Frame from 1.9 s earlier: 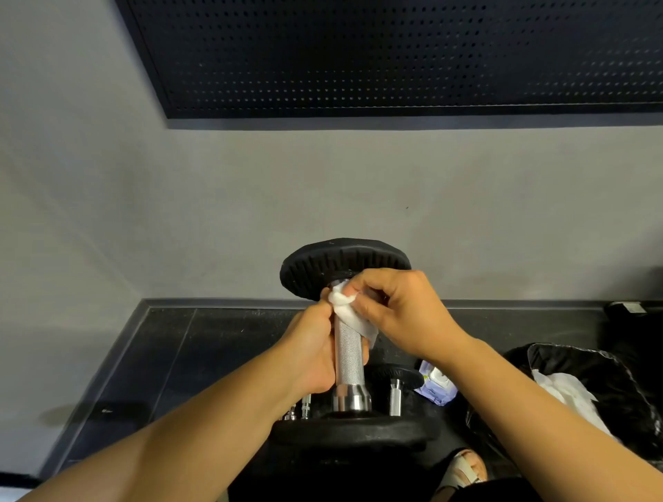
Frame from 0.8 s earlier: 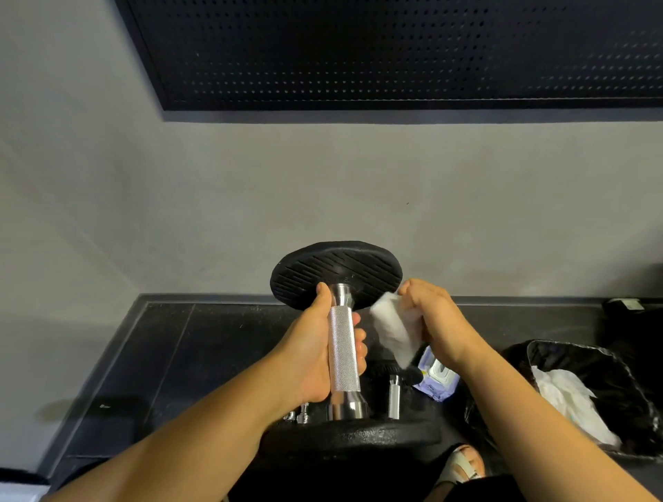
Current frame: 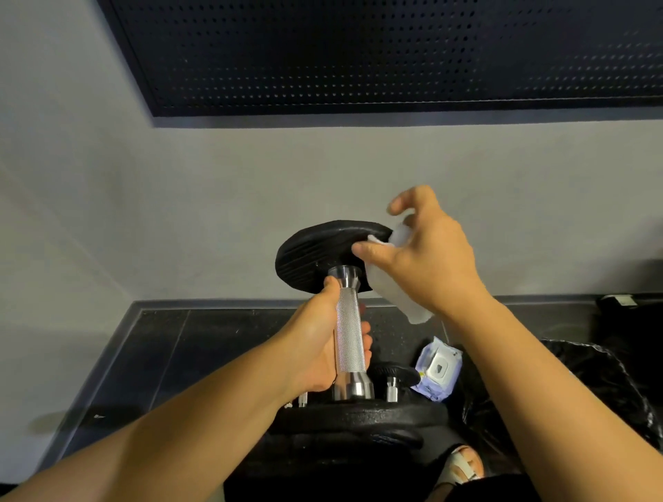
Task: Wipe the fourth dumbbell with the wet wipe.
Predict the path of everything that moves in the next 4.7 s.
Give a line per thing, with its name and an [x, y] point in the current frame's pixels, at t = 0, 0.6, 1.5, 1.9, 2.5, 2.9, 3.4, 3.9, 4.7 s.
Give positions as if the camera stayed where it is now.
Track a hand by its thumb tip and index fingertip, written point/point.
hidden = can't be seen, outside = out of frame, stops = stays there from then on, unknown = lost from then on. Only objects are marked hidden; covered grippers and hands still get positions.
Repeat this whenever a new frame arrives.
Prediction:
black 2 kg dumbbell with chrome handle: [349, 331] [345, 338] [334, 336] [336, 338] [341, 330] [343, 333] [340, 333] [329, 311] [323, 297]
white wet wipe: [393, 276] [357, 347] [353, 369] [361, 296] [369, 283] [377, 280] [339, 346] [348, 340] [347, 343]
left hand: [336, 276]/[366, 312] [335, 284]/[373, 309] [321, 284]/[358, 314] [320, 279]/[363, 314] [330, 278]/[363, 309] [331, 284]/[363, 314] [328, 282]/[359, 302] [318, 257]/[345, 282] [357, 234]/[334, 270]
right hand: [358, 239]/[387, 215] [357, 340]/[330, 321] [338, 383]/[333, 369] [364, 276]/[368, 280] [363, 247]/[377, 228] [355, 246]/[388, 239] [339, 345]/[336, 337] [353, 352]/[357, 350] [343, 358]/[327, 351]

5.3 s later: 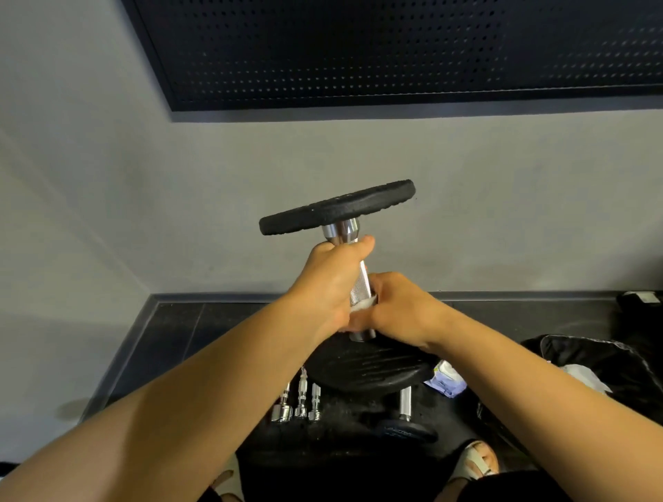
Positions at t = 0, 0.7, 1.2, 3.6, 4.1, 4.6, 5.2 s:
black 2 kg dumbbell with chrome handle: [352, 279] [341, 272] [334, 269] [295, 276] [308, 289] [308, 299] [324, 309]
white wet wipe: [363, 305] [376, 315] [349, 327] [298, 378] [368, 299] [334, 343] [358, 315]
left hand: [373, 237]/[370, 244] [373, 225]/[349, 232] [348, 213]/[344, 226] [308, 232]/[303, 250] [318, 252]/[318, 266] [320, 263]/[324, 275] [356, 275]/[345, 297]
right hand: [346, 330]/[345, 320] [380, 307]/[355, 318] [340, 324]/[339, 321] [330, 390]/[303, 376] [402, 303]/[370, 295] [347, 360]/[334, 345] [351, 295]/[361, 302]

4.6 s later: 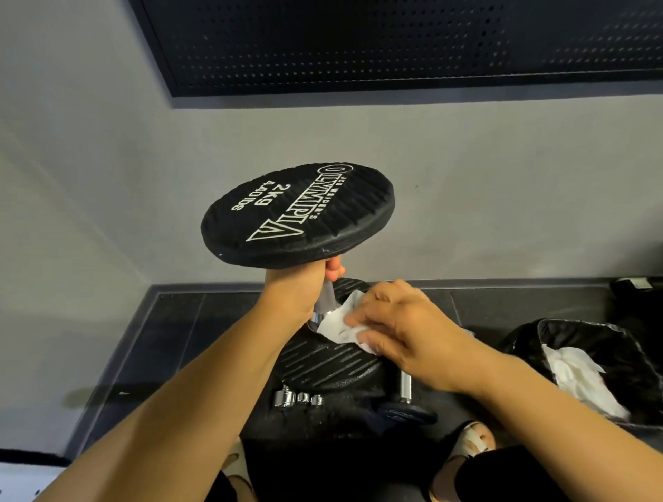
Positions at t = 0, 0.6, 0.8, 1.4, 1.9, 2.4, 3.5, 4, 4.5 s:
black 2 kg dumbbell with chrome handle: [317, 279] [335, 288] [335, 284] [307, 268] [316, 280] [312, 266] [322, 279] [321, 267] [301, 243]
white wet wipe: [344, 321] [364, 296] [370, 297] [379, 305] [361, 306] [378, 298] [355, 304] [378, 298] [404, 291]
left hand: [328, 245]/[333, 255] [364, 256]/[356, 274] [366, 248]/[345, 261] [326, 214]/[310, 230] [347, 230]/[336, 246] [335, 215]/[324, 224] [340, 225]/[345, 240] [338, 214]/[325, 228] [308, 187]/[308, 207]
right hand: [357, 336]/[343, 324] [357, 277]/[367, 284] [359, 287]/[371, 299] [382, 267]/[397, 277] [348, 287]/[358, 286] [345, 299]/[354, 318] [357, 290]/[358, 291] [345, 302]/[345, 310] [374, 252]/[399, 277]

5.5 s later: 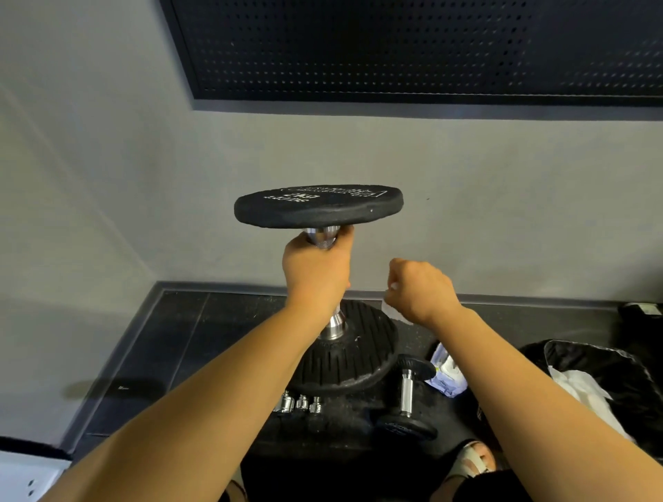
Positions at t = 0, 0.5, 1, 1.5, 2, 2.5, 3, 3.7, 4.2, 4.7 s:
black 2 kg dumbbell with chrome handle: [327, 283] [320, 281] [316, 279] [299, 274] [297, 286] [293, 292] [300, 296] [307, 270] [295, 275] [297, 282]
white wet wipe: [395, 311] [352, 310] [374, 302] [393, 297] [391, 279] [347, 285] [386, 257] [396, 291] [393, 313] [396, 243]
left hand: [351, 228]/[341, 253] [345, 220]/[338, 253] [343, 227]/[318, 245] [300, 218]/[302, 235] [286, 233]/[290, 262] [280, 241]/[287, 272] [286, 249]/[293, 280] [285, 239]/[296, 257] [280, 243]/[289, 260] [289, 252]/[290, 268]
right hand: [394, 287]/[395, 283] [347, 308]/[349, 307] [353, 293]/[365, 306] [372, 288]/[379, 302] [376, 248]/[397, 279] [355, 266]/[358, 291] [384, 241]/[394, 274] [395, 302]/[391, 312] [376, 313]/[383, 316] [371, 216]/[380, 238]

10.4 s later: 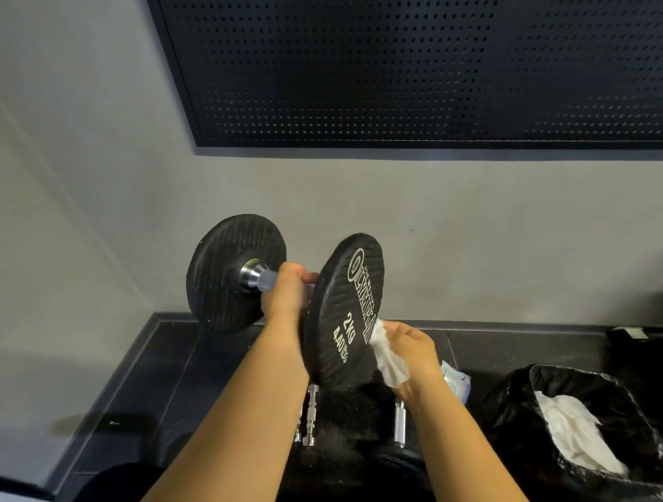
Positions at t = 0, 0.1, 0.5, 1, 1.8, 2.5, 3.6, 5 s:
black 2 kg dumbbell with chrome handle: hidden [294, 290] [324, 327] [341, 340] [357, 346] [351, 355] [368, 352] [342, 345]
white wet wipe: [386, 354] [399, 337] [410, 302] [360, 281] [371, 293] [382, 304] [402, 300] [377, 289]
right hand: [380, 332]/[375, 332] [401, 318]/[394, 320] [419, 268]/[412, 276] [375, 280]/[378, 275] [358, 302]/[362, 291] [386, 304]/[391, 295] [396, 275]/[406, 259] [387, 282]/[408, 246]

